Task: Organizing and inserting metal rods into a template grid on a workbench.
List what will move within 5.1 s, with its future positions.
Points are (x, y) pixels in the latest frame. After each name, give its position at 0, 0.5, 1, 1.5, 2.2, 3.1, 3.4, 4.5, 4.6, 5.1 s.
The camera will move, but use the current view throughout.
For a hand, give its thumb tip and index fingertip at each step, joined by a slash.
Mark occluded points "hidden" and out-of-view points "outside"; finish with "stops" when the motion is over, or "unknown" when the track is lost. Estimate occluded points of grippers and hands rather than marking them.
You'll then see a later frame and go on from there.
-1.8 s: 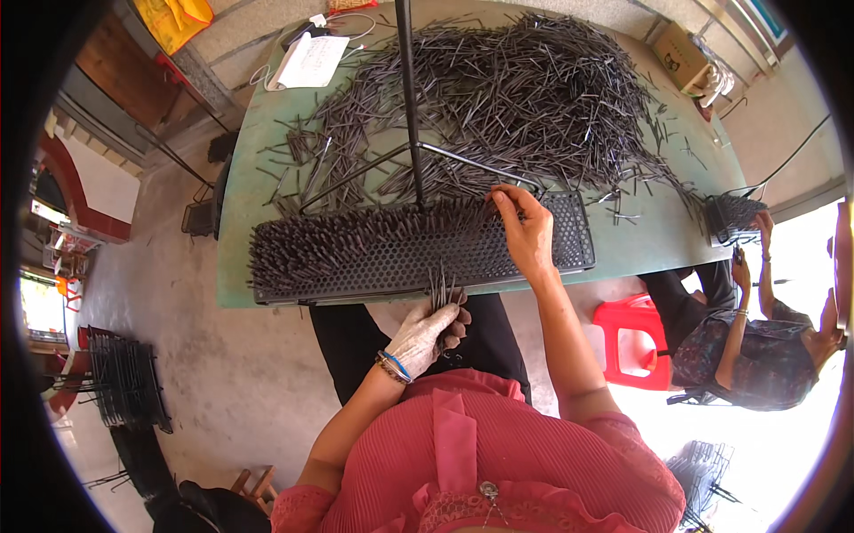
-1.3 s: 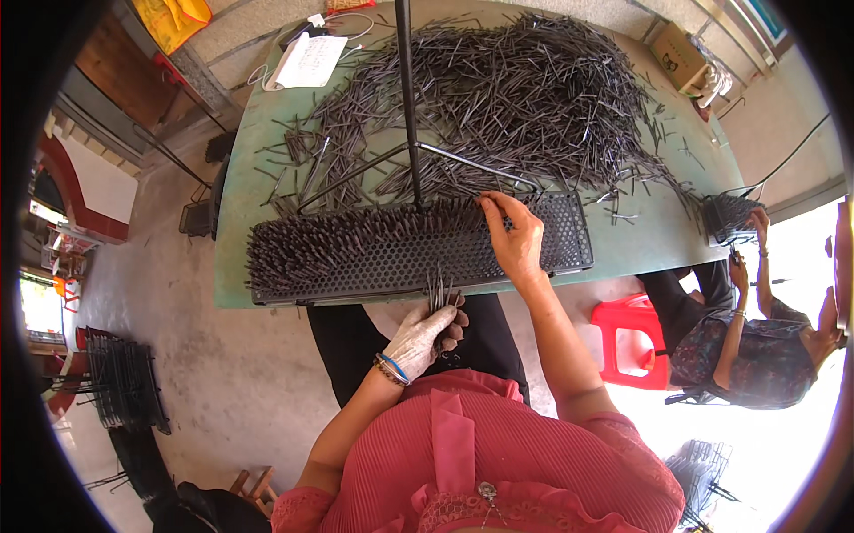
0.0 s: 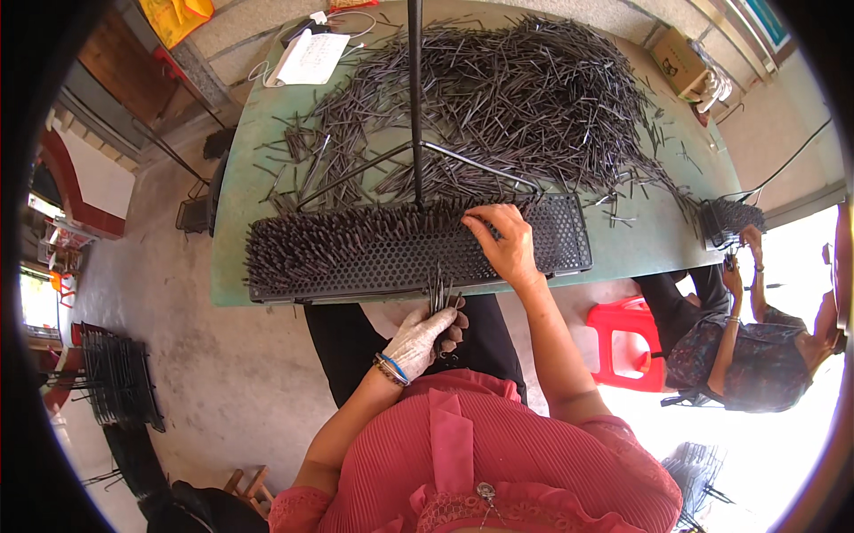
small bundle of dark metal rods: (440, 300) (443, 303) (448, 300) (449, 297) (437, 288) (399, 292) (401, 294) (401, 292) stops
left hand: (452, 312)/(461, 307) (453, 312)/(465, 307) (456, 306)/(467, 306) (457, 305)/(468, 303) (444, 298)/(456, 296) (404, 297)/(419, 298) (404, 298)/(419, 300) (405, 299)/(417, 301) (405, 299)/(417, 301) (405, 294)/(419, 291)
right hand: (470, 222)/(472, 212) (478, 207)/(480, 193) (483, 210)/(486, 201) (478, 216)/(476, 204) (464, 241)/(470, 233) (424, 215)/(427, 202) (419, 221)/(419, 207) (420, 228)/(419, 215) (421, 227)/(418, 215) (426, 242)/(426, 233)

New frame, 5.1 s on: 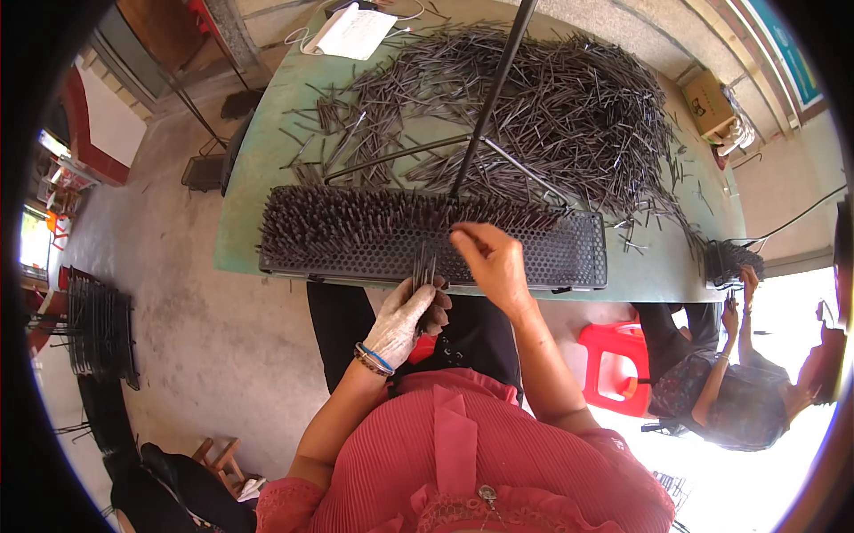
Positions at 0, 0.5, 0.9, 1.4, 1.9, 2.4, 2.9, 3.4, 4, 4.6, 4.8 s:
small bundle of dark metal rods: (424, 278) (425, 284) (428, 284) (433, 279) (421, 279) (423, 279) (423, 280) (424, 279) (427, 279) (446, 288) (445, 288)
left hand: (427, 285)/(440, 285) (430, 293)/(440, 292) (433, 294)/(443, 292) (434, 289)/(446, 290) (425, 290)/(438, 295) (425, 290)/(438, 294) (425, 290)/(438, 294) (425, 290)/(437, 294) (428, 292)/(440, 293) (447, 302)/(457, 301) (451, 300)/(461, 301)
right hand: (457, 237)/(458, 227) (450, 229)/(449, 215) (452, 231)/(452, 223) (446, 263)/(441, 264) (476, 212)/(478, 201) (468, 215)/(469, 204) (471, 218)/(471, 207) (474, 219)/(472, 210) (466, 227)/(462, 214) (492, 218)/(487, 217) (483, 213)/(490, 197)

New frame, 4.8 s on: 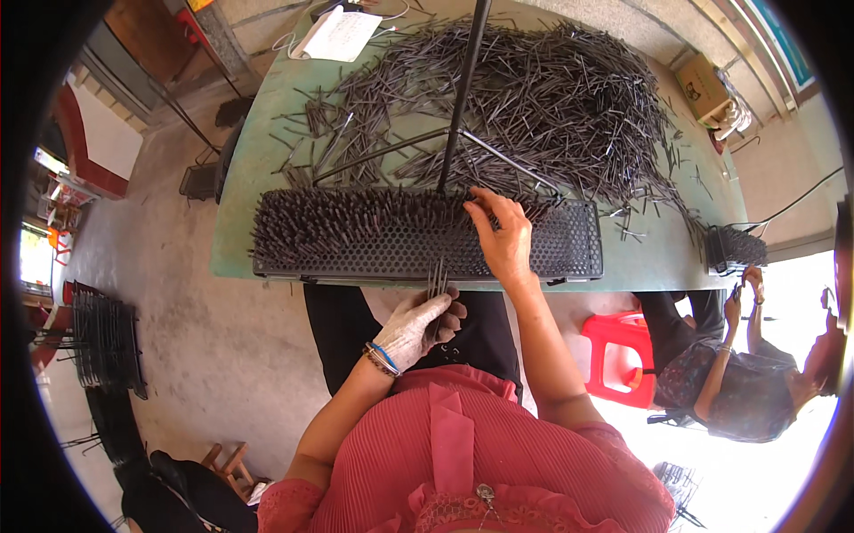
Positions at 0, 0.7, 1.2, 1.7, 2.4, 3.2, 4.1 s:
right hand: (471, 206)/(477, 190) (463, 205)/(467, 187) (468, 213)/(469, 193) (461, 248)/(466, 240) (495, 217)/(494, 213) (483, 209)/(484, 202) (469, 227)/(467, 213)

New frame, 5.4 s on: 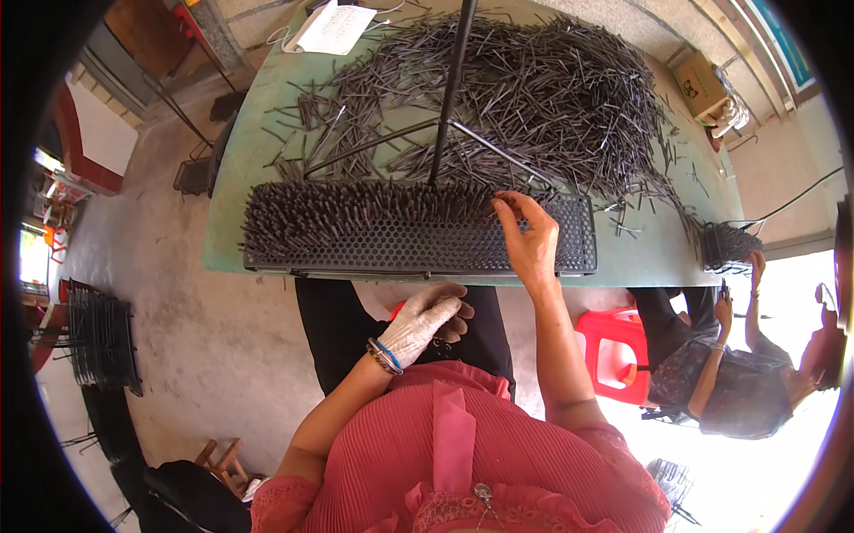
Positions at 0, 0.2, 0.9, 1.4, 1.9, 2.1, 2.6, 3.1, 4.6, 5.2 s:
left hand: (454, 302)/(462, 295) (454, 301)/(462, 294) (455, 221)/(462, 206) (445, 222)/(461, 205) (442, 224)/(468, 199) (444, 228)/(473, 208) (468, 216)/(473, 205) (475, 201)/(470, 194) (399, 214)/(404, 200) (391, 232)/(396, 200)
right hand: (500, 205)/(502, 195) (498, 202)/(498, 191) (483, 213)/(484, 202) (474, 213)/(474, 203) (490, 206)/(499, 182) (492, 208)/(504, 181) (500, 203)/(514, 179) (494, 209)/(506, 186) (490, 212)/(489, 194) (490, 212)/(491, 195)

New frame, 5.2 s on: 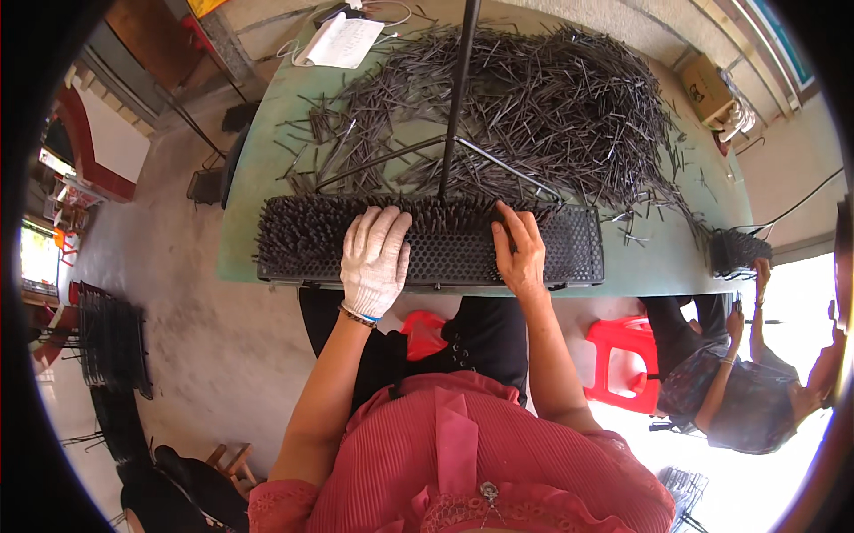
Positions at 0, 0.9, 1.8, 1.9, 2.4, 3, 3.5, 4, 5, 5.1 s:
thick bundle of dark metal rods: hidden hidden hidden hidden (466, 137) (438, 89) (420, 110) (407, 59) (306, 165) (307, 151)
left hand: (403, 246)/(407, 215) (455, 176)/(457, 127) (460, 162)/(486, 129) (464, 171)/(487, 138) (460, 157)/(466, 126) (445, 104)/(445, 84) (421, 104)/(426, 101) (424, 59)/(425, 61) (305, 134)/(312, 139) (298, 118)/(311, 131)
right hand: (500, 226)/(499, 209) (523, 242)/(527, 231) (506, 254)/(515, 241) (505, 254)/(514, 241) (506, 240)/(514, 227) (515, 238)/(522, 226) (511, 243)/(515, 231) (514, 241)/(518, 229) (357, 175)/(351, 172) (358, 166)/(353, 164)

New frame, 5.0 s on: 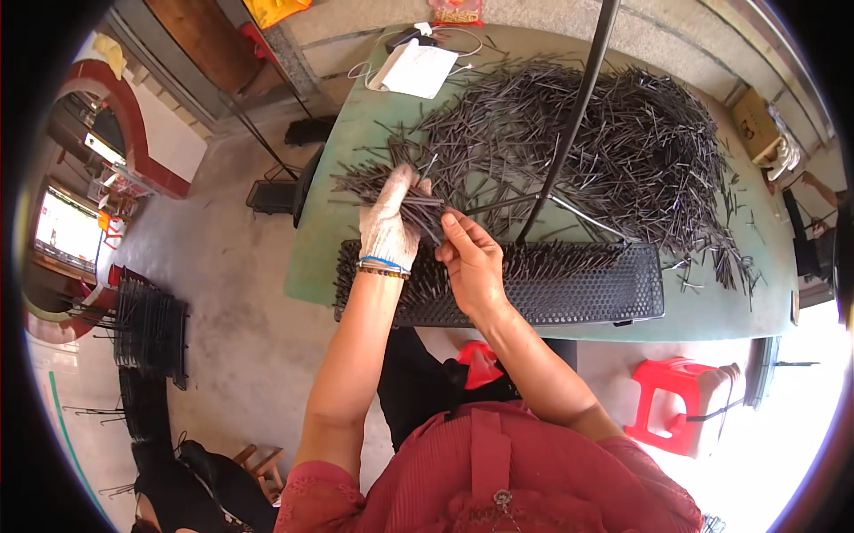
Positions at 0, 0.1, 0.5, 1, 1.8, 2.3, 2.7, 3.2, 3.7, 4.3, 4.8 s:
thick bundle of dark metal rods: (396, 199) (399, 185) (401, 220) (474, 299) (486, 345) (467, 352) stops
left hand: (396, 167)/(402, 173) (389, 150)/(401, 164) (429, 190)/(411, 169) (499, 324)/(501, 307) (497, 361)/(506, 352) (478, 360)/(491, 339) (480, 357)/(492, 341) (479, 361)/(492, 348) (484, 358)/(497, 341) (486, 359)/(496, 341) (484, 361)/(493, 348)
right hand: (450, 215)/(441, 211) (453, 207)/(444, 203) (504, 239)/(460, 230) (509, 293)/(476, 290) (513, 286)/(501, 282) (505, 244)/(501, 241) (480, 259)/(481, 244) (481, 258)/(481, 242) (495, 255)/(495, 246) (492, 262)/(495, 245) (479, 278)/(474, 259)

